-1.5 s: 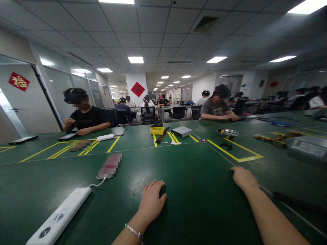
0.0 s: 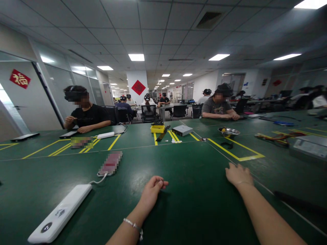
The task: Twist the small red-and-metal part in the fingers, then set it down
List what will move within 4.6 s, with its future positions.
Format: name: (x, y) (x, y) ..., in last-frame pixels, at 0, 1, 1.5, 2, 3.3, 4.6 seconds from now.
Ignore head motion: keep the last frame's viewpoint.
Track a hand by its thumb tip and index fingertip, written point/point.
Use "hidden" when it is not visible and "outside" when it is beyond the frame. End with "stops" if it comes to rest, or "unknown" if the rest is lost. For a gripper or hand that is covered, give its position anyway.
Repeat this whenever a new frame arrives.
small orange-red cap: hidden (173, 179) (169, 184) (169, 185) hidden hidden
left hand: (163, 182)/(163, 181) (165, 180)/(166, 185) (163, 180)/(166, 184) (165, 188)/(165, 185) stops
right hand: (226, 167)/(229, 164) (173, 174)/(174, 180) (169, 181)/(170, 182) (170, 183)/(170, 182) (167, 186)/(165, 185) (166, 184)/(166, 181)

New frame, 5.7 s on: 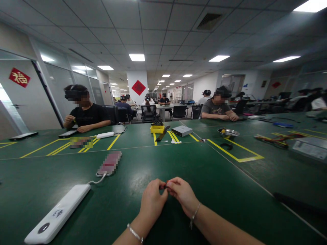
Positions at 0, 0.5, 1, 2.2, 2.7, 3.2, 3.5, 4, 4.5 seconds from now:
small red-and-metal part: (166, 186) hidden hidden (239, 174) (233, 170) (227, 166) (224, 163) (198, 172) (164, 183)
left hand: (165, 189)/(165, 188) (162, 189)/(161, 180) (163, 191)/(163, 186) (165, 192)/(166, 182) (165, 193)/(167, 184) (165, 193)/(168, 185) (166, 191)/(168, 186) (167, 186)/(169, 187) (167, 186)/(166, 184)
right hand: (168, 183)/(170, 185) (208, 162)/(206, 161) unknown

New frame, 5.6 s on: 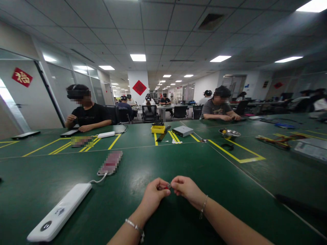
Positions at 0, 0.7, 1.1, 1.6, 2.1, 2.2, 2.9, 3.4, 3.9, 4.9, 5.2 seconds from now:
small red-and-metal part: (168, 186) (167, 183) (166, 183) (167, 186) (165, 181) (165, 182) (167, 184) (167, 185) (195, 181) (242, 175) (242, 175)
small orange-red cap: hidden (171, 183) (170, 182) (169, 181) (167, 180) (168, 180) (169, 182) hidden hidden (243, 174) (243, 174)
left hand: (170, 192)/(168, 187) (167, 185)/(169, 182) (164, 184)/(167, 183) (169, 188)/(170, 187) (166, 185)/(167, 183) (167, 185)/(167, 184) (168, 187)/(167, 188) (167, 190)/(167, 186) (163, 189)/(163, 182) (164, 193)/(166, 183) (165, 194)/(167, 185)
right hand: (171, 185)/(172, 186) (172, 184)/(172, 184) (172, 183)/(171, 183) (169, 182)/(168, 181) (169, 182)/(165, 179) (169, 181)/(166, 178) (169, 183)/(166, 181) (170, 182)/(169, 179) unknown

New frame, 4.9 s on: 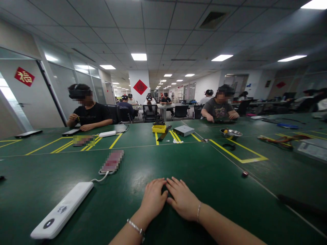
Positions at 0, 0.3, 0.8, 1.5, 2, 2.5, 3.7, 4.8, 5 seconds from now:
small red-and-metal part: (245, 175) (245, 175) (243, 172) (241, 168) (172, 182) hidden (169, 184) stops
right hand: (168, 199)/(164, 183) (215, 169)/(210, 163) (240, 175)/(237, 174) (244, 169)/(240, 168) (178, 182)/(174, 181) (207, 167)/(205, 163) (178, 179)/(178, 182) (173, 179)/(174, 182) (173, 179)/(174, 182)

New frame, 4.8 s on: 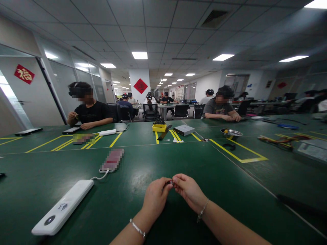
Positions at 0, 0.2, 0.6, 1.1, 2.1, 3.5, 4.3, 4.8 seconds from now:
small red-and-metal part: (172, 182) (172, 182) (168, 180) (167, 179) hidden (168, 183) (226, 164) (235, 169)
left hand: (170, 185)/(172, 183) (171, 185)/(173, 183) (168, 183)/(169, 182) (164, 182)/(166, 181) (162, 187)/(163, 190) (168, 186)/(170, 181) (163, 186)/(162, 174) (163, 188)/(163, 180)
right hand: (173, 178)/(174, 181) (173, 178)/(175, 181) (175, 176)/(171, 179) (175, 177)/(169, 178) (165, 186)/(164, 188) (171, 181)/(169, 183) (221, 165)/(224, 168) (239, 172)/(245, 172)

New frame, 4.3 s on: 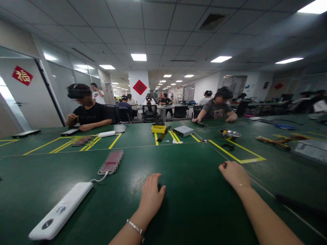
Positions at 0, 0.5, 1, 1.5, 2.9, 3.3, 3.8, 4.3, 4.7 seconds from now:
small red-and-metal part: (225, 165) (233, 170) (243, 176) hidden hidden (171, 187) (166, 182) stops
left hand: (162, 187)/(161, 176) (162, 189)/(162, 182) (163, 192)/(165, 182) (164, 192)/(165, 184) (165, 190)/(166, 184) (168, 188)/(170, 187) (165, 183)/(166, 185) stops
right hand: (220, 166)/(223, 168) (237, 172)/(244, 173) (171, 195)/(166, 182) (233, 167)/(240, 168) (220, 165)/(217, 162) (174, 189)/(168, 187) (209, 166)/(208, 162) (238, 175)/(236, 175) (212, 167)/(210, 168)

